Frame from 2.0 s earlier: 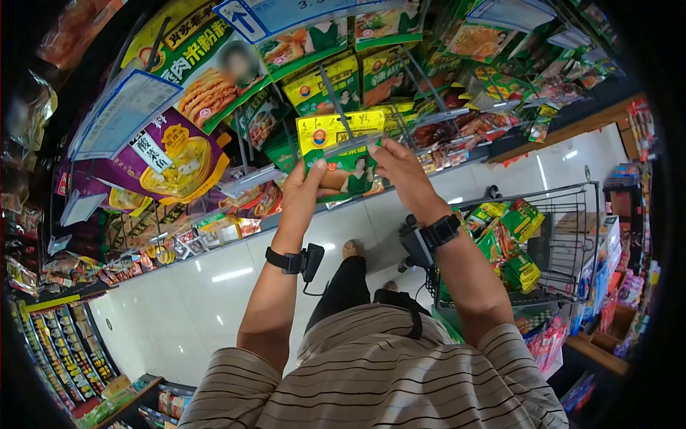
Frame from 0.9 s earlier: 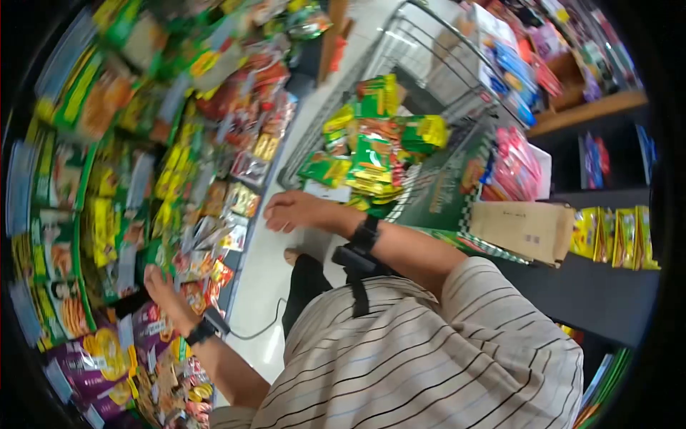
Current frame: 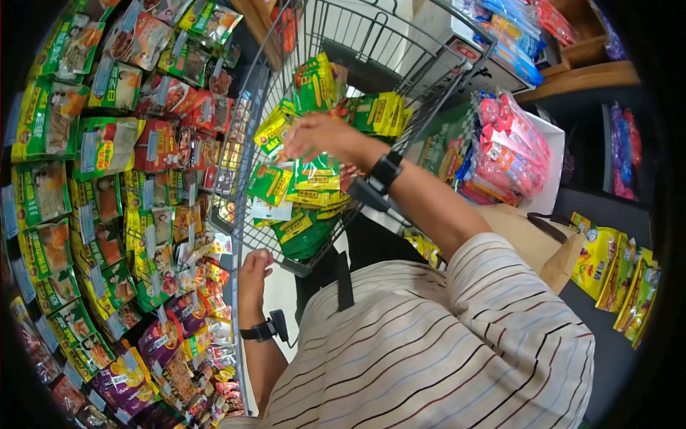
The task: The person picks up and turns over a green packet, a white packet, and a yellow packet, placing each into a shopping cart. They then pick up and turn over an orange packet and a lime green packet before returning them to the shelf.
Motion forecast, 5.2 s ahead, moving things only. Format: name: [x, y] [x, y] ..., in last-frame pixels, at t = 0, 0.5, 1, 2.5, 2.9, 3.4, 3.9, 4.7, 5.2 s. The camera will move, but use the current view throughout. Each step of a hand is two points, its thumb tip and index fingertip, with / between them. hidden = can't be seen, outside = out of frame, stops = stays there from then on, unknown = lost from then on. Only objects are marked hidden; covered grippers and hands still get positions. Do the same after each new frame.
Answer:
orange marinade packet: hidden hidden hidden [317, 122] [233, 260] [171, 329] [146, 350] [153, 368] [156, 394]
left hand: [262, 252]/[267, 253] [274, 250]/[277, 255] [286, 262]/[283, 267] [281, 261]/[281, 262] [212, 266]/[207, 244] [166, 343]/[161, 323] [155, 369]/[149, 351] [166, 384]/[166, 375] [175, 410]/[174, 400]
right hand: [293, 137]/[290, 144] [344, 61]/[344, 67] [338, 119]/[342, 118] [333, 118]/[338, 116] [212, 234]/[224, 233] [125, 304]/[136, 307] [149, 350]/[148, 340] [143, 362]/[148, 356] [142, 387]/[146, 380]

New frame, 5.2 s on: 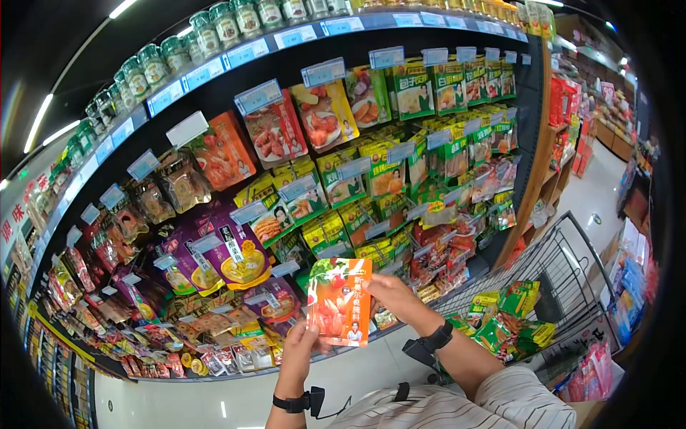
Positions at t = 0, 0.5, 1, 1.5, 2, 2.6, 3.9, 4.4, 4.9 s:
orange marinade packet: [340, 301] [355, 300] [352, 287] [345, 285] [351, 291] [343, 285] [238, 252] [223, 252] [208, 251]
left hand: [314, 325]/[321, 324] [333, 333]/[339, 329] [334, 324]/[338, 318] [327, 324]/[332, 318] [335, 329]/[341, 323] [320, 319]/[326, 314] [224, 282]/[234, 277] [209, 284]/[220, 277] [234, 283]/[246, 280]
right hand: [364, 284]/[356, 289] [391, 304]/[386, 308] [389, 289]/[384, 292] [382, 286]/[376, 288] [390, 291]/[385, 294] [379, 289]/[375, 294] [264, 277]/[265, 279] [250, 278]/[251, 280] [206, 303]/[199, 287]

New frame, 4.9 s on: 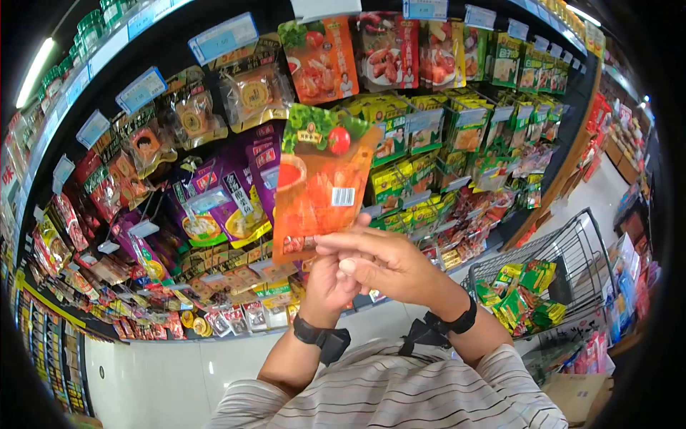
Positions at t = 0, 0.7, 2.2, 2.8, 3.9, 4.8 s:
orange marinade packet: [322, 182] [315, 185] [334, 151] [329, 142] [314, 73] [323, 68]
white price tag holder: [325, 6] [325, 6] [325, 6] [325, 6] outside [320, 2]
left hand: [339, 231]/[359, 227] [325, 232]/[350, 215] [302, 193]/[302, 190] [312, 160]/[319, 156] [311, 87]/[311, 93] [316, 77]/[317, 85]
right hand: [348, 265]/[326, 238] [342, 268]/[323, 238] [377, 158]/[379, 172] [378, 140]/[380, 154] outside outside

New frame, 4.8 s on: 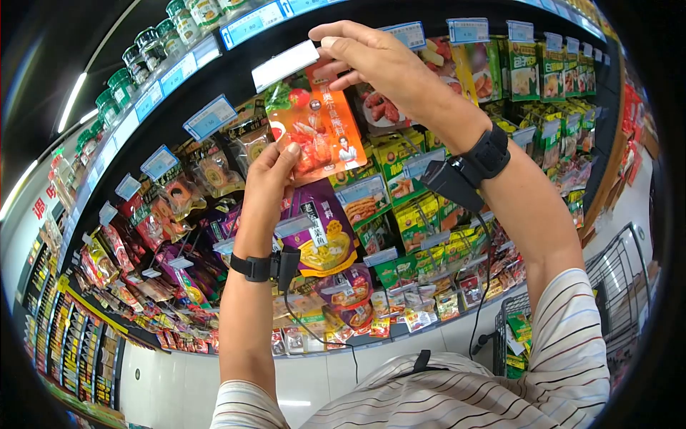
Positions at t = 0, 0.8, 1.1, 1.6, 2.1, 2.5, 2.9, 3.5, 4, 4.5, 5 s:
left hand: [294, 145]/[301, 148] [291, 144]/[287, 143] [353, 257]/[357, 244] [444, 345]/[445, 345] [504, 351]/[500, 354] [540, 350]/[533, 356] [542, 342]/[534, 348] [536, 346]/[528, 354] [537, 344]/[531, 351] stops
right hand: [327, 42]/[313, 37] [397, 136]/[379, 126] [429, 268]/[416, 268] [500, 350]/[493, 353] [558, 347]/[549, 350] [574, 341]/[566, 344] [591, 314]/[585, 318] [567, 336]/[564, 336] [571, 331]/[567, 331] [582, 318]/[581, 319] [576, 317]/[575, 316]

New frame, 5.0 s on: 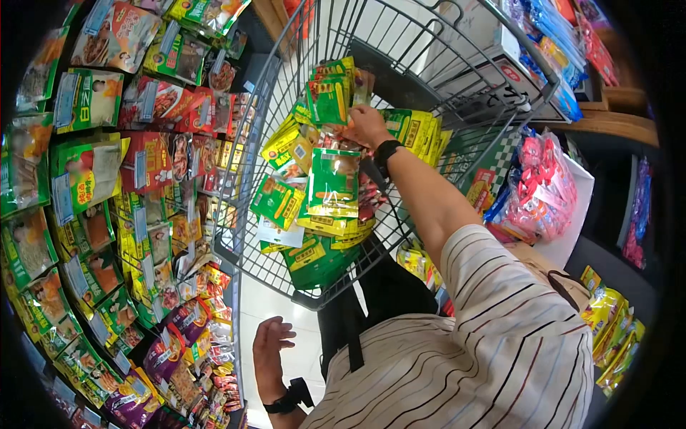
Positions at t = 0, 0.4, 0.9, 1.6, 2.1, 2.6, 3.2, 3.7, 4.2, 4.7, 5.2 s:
lime green marinade packet: [362, 86] [362, 86] [362, 86] [362, 83] [179, 342] outside outside outside outside outside outside
left hand: [274, 325]/[281, 321] [276, 323]/[283, 320] [277, 322]/[284, 319] [277, 324]/[284, 322] [268, 334]/[225, 304] [212, 428]/[202, 413] outside outside outside outside outside
right hand: [349, 116]/[349, 111] [364, 95]/[361, 103] [368, 91]/[366, 96] [355, 89]/[358, 87] [239, 293]/[249, 276] outside/[199, 420] outside outside outside outside outside

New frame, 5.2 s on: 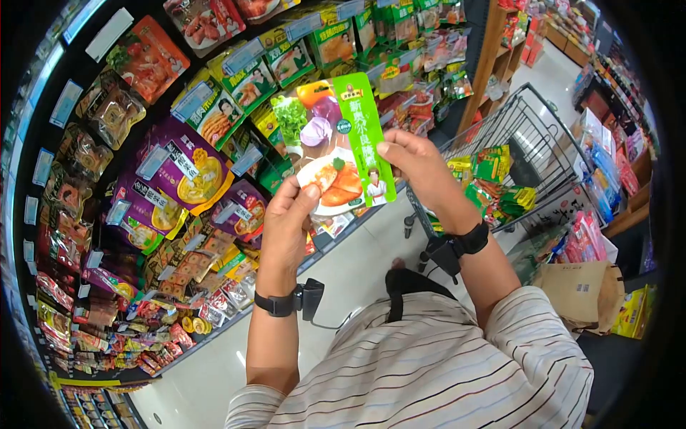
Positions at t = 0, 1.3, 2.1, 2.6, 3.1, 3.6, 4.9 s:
lime green marinade packet: [333, 145] [370, 48] [333, 33] [324, 21] outside outside outside
left hand: [313, 184]/[319, 173] [336, 66]/[364, 67] [316, 58]/[328, 62] [311, 44]/[316, 46] [380, 24]/outside outside outside
right hand: [382, 146]/[374, 153] [400, 40]/[388, 41] [362, 24]/[352, 29] [379, 16]/[371, 23] outside/[370, 0] outside outside

